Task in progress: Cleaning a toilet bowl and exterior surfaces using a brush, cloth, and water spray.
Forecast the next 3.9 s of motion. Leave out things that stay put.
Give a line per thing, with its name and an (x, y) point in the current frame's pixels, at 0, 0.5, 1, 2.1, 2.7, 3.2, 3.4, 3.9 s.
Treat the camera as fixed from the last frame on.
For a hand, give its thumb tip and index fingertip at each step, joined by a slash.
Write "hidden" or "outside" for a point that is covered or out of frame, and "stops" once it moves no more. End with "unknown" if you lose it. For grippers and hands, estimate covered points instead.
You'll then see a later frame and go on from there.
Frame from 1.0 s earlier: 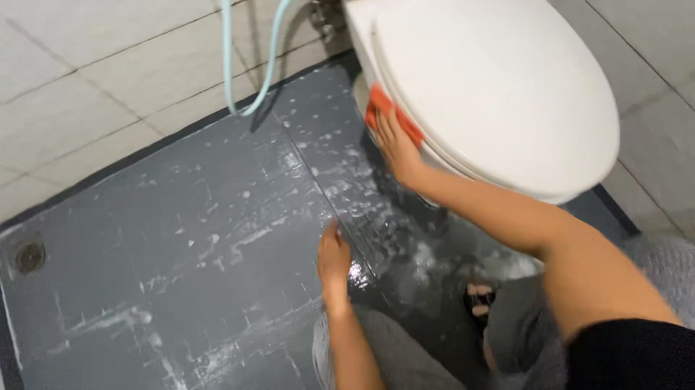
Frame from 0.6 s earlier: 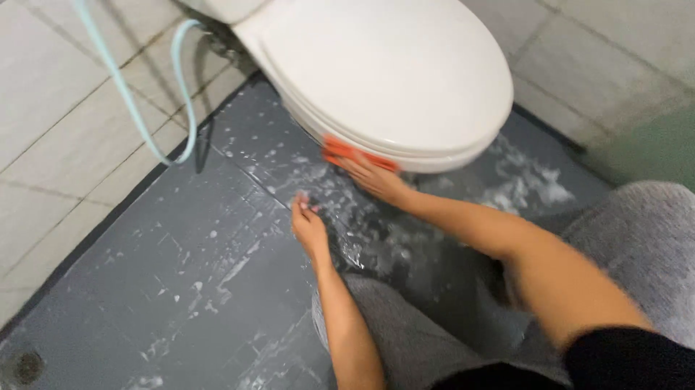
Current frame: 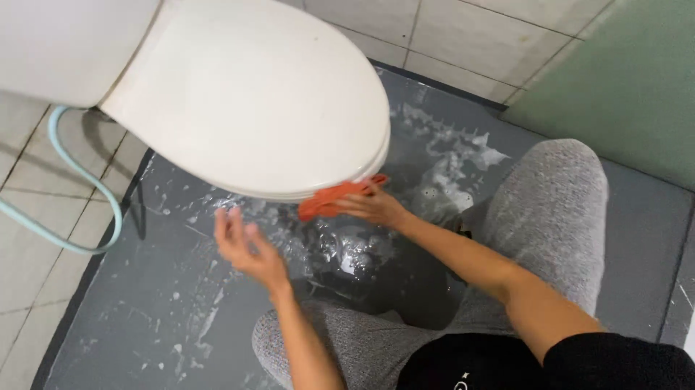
orange cleaning cloth: (339, 196) (392, 116) (394, 99) outside (170, 58) (163, 60) outside (364, 21)
left hand: (252, 221)/(236, 206) (335, 170)/(307, 152) (346, 137)/(309, 125) (396, 114)/(339, 83) (398, 130)/(342, 94) (388, 120)/(332, 80) (388, 119)/(336, 82) (380, 106)/(331, 70)
right hand: (350, 211)/(331, 208) (391, 127)/(394, 110) (401, 103)/(389, 101) outside (155, 98)/(150, 87) (167, 68)/(162, 67) outside/(217, 2) (351, 2)/(340, 28)

